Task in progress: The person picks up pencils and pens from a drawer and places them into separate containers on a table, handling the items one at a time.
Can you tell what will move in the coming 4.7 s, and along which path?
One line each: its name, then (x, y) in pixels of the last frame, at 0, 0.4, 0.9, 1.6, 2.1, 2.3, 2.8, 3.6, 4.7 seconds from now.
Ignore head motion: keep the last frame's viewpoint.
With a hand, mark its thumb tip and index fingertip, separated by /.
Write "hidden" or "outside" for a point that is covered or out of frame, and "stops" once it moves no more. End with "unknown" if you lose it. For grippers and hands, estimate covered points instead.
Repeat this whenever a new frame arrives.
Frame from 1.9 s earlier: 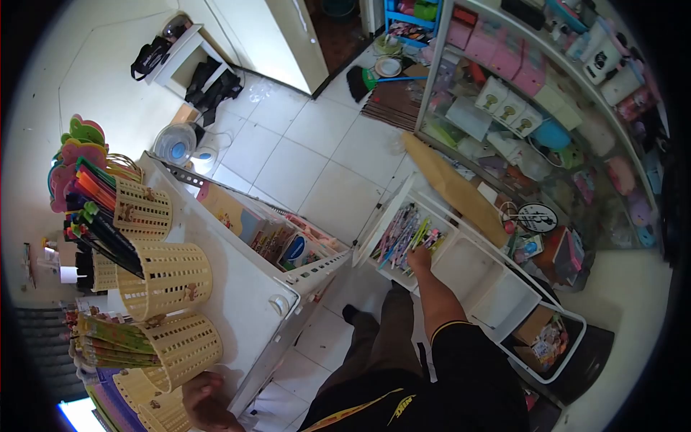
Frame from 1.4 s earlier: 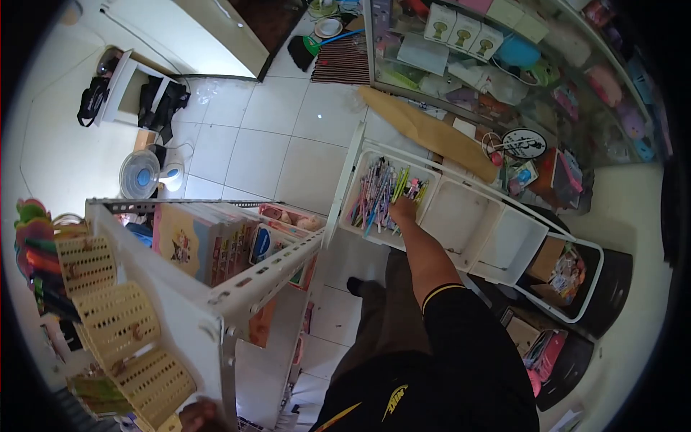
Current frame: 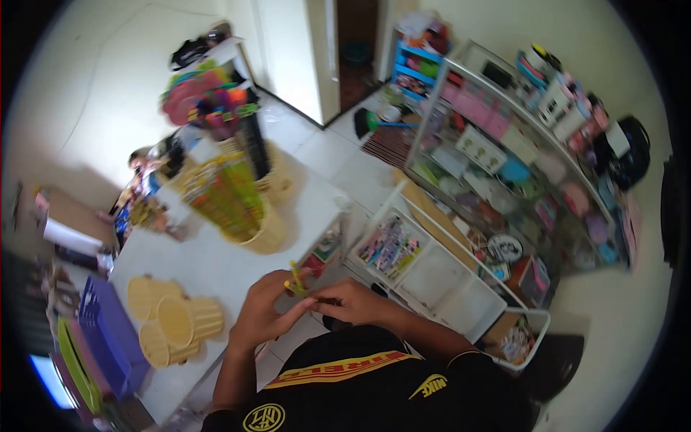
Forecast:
yellow-green pencil: (296, 276) (269, 277) (274, 190) (227, 209) hidden hidden hidden hidden hidden
yellow-green pencil: (292, 287) (270, 287) (253, 284) (254, 281) (234, 202) (235, 208) hidden hidden hidden
yellow-green pencil: hidden hidden hidden hidden hidden hidden hidden (405, 262) (396, 248)
left hand: (308, 298)/(304, 267) (280, 297)/(277, 289) (259, 287)/(265, 280) (275, 298)/(268, 286) (271, 289)/(233, 250) (272, 289)/(231, 249) (273, 285)/(234, 247) (287, 330)/(257, 285) (312, 314)/(289, 299)
right hand: (316, 308)/(308, 300) (276, 288)/(264, 254) (273, 160)/(301, 104) (251, 293)/(229, 272) (246, 164)/(246, 124) (237, 202)/(218, 177) (286, 257)/(285, 220) (400, 266)/(401, 265) (383, 262)/(384, 262)

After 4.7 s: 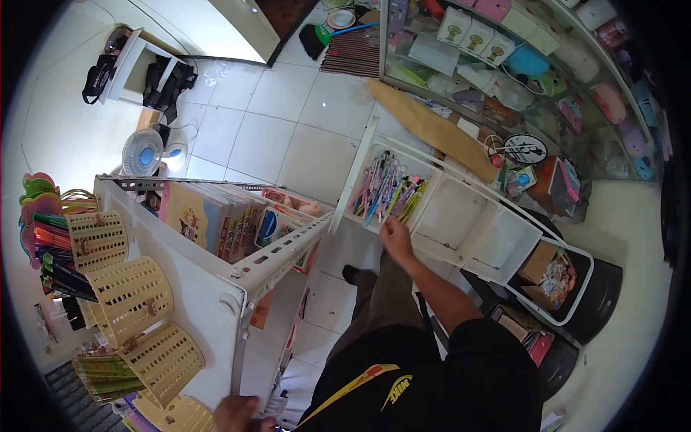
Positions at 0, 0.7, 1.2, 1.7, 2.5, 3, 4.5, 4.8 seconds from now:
yellow-green pencil: (394, 202) (334, 322) (345, 326) (343, 329) (355, 339) (253, 420) (124, 393) hidden
yellow patterned pencil: hidden (409, 206) (407, 202) (411, 202) (377, 315) outside hidden hidden
left hand: (273, 431)/(251, 401) (340, 318)/(344, 321) (351, 322)/(354, 325) (349, 327)/(351, 329) (362, 344)/(358, 334) (262, 425)/(258, 415) (200, 397)/(142, 377) (198, 393)/(140, 377)
right hand: (382, 225)/(383, 223) (418, 198)/(418, 194) (416, 200)/(416, 195) (419, 199)/(417, 196) (397, 307)/(394, 301) (232, 430)/(208, 429) (132, 399)/(106, 397) (174, 396)/(134, 395)

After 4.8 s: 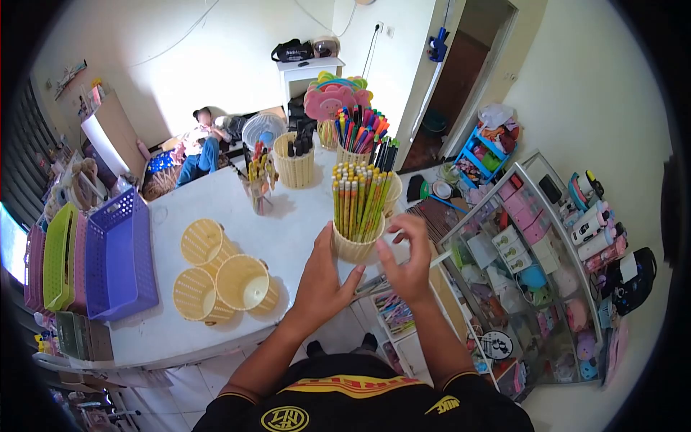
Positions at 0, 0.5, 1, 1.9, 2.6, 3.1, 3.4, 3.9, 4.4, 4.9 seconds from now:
lime-green pencil: hidden hidden hidden (408, 325) (409, 324) (418, 318) (433, 298) (393, 271) (404, 201) (368, 211)
lime-green pencil: hidden hidden hidden hidden (408, 328) (416, 322) (430, 302) (376, 280) (321, 264) (342, 272)
left hand: (358, 265)/(329, 220) (356, 264)/(333, 225) (393, 287)/(399, 271) (401, 308)/(383, 272) (396, 315)/(374, 275) (407, 310)/(387, 274) (405, 291)/(416, 271) (390, 293)/(385, 289) (346, 267)/(331, 271) (365, 287)/(352, 275)
right hand: (380, 246)/(395, 218) (416, 280)/(422, 268) (431, 316)/(432, 318) (418, 322)/(418, 322) (421, 326)/(420, 324) (430, 317)/(428, 315) (453, 301)/(451, 298) (396, 281)/(394, 256) (434, 183)/(452, 159) (351, 277)/(349, 248)

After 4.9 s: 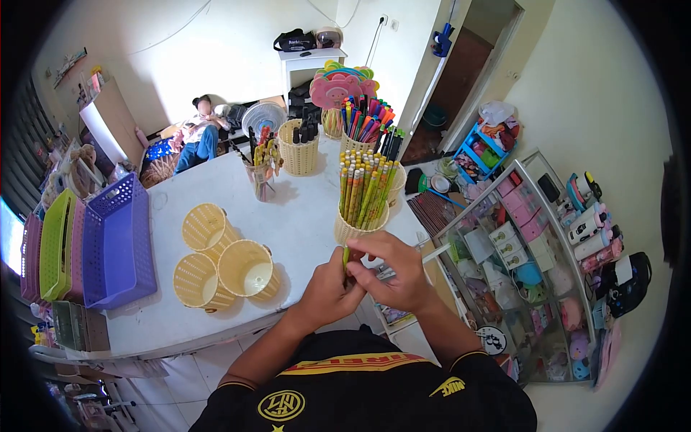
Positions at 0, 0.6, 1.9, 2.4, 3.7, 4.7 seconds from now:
lime-green pencil: (345, 259) (409, 185) (382, 194) (379, 196) hidden hidden
lime-green pencil: hidden hidden hidden hidden (409, 315) (421, 308)
yellow patterned pencil: hidden hidden hidden hidden (405, 318) (417, 311)
left hand: (369, 275)/(356, 263) (371, 266)/(358, 239) (372, 269)/(358, 242) (369, 270)/(357, 244) (372, 302)/(334, 277) (384, 303)/(351, 276)
right hand: (356, 263)/(356, 234) (434, 173)/(452, 155) (391, 199)/(396, 194) (440, 216)/(446, 211) (421, 311)/(421, 310) (434, 308)/(434, 306)

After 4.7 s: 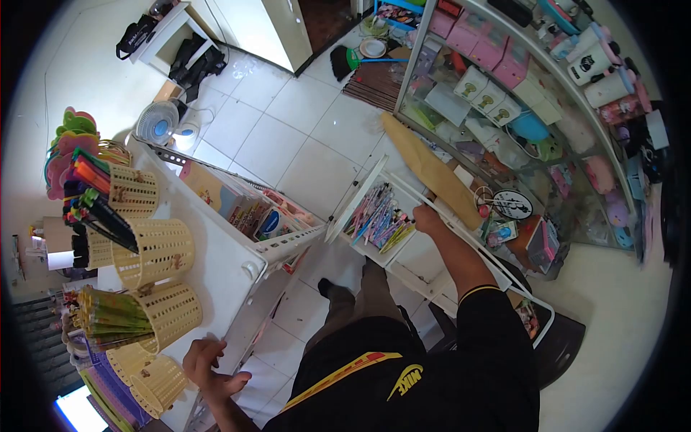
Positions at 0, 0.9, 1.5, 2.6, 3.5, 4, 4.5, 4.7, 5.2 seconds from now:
lime-green pencil: (402, 230) (274, 365) (103, 405) (106, 372) hidden hidden hidden hidden hidden
yellow patterned pencil: (399, 234) (277, 357) (162, 355) (104, 376) hidden hidden hidden hidden hidden
left hand: (259, 375)/(220, 346) (290, 362)/(290, 341) (170, 367)/(176, 358) (190, 369)/(157, 343) (185, 365)/(140, 341) (250, 350)/(245, 341) (264, 346)/(237, 322) (265, 347)/(233, 322) (267, 350)/(232, 325)
right hand: (418, 222)/(418, 219) (294, 364)/(282, 348) unknown

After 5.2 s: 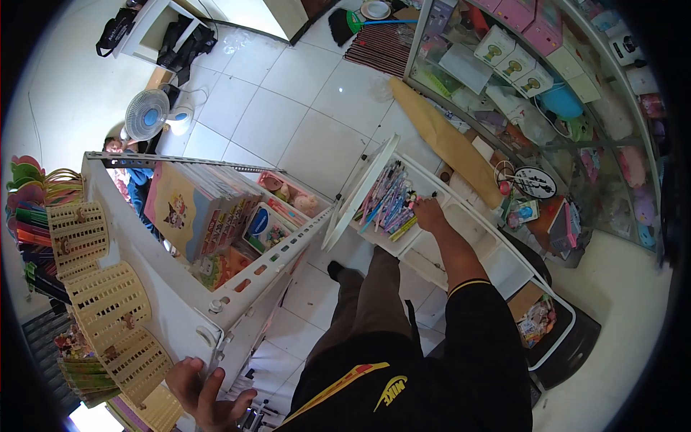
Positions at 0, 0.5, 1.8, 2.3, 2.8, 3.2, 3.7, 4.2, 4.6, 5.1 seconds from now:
yellow pencil with white tip: (404, 227) (404, 226) (408, 223) (352, 316) (199, 431) hidden hidden hidden hidden hidden
yellow-green pencil: (405, 230) (406, 229) (409, 227) (352, 321) (196, 425) (161, 429) (147, 431) hidden (101, 431) hidden
left hand: (252, 393)/(210, 371) (256, 391)/(212, 370) (260, 389)/(220, 367) (281, 417)/(269, 416) (212, 430)/(216, 421) (164, 431)/(162, 425) (166, 420)/(158, 414) (183, 417)/(139, 408) (185, 418)/(139, 408) (122, 414)/(87, 374)
right hand: (419, 213)/(417, 209) (421, 215)/(418, 210) (424, 217)/(425, 215) (406, 318)/(416, 303) outside/(188, 420) unknown

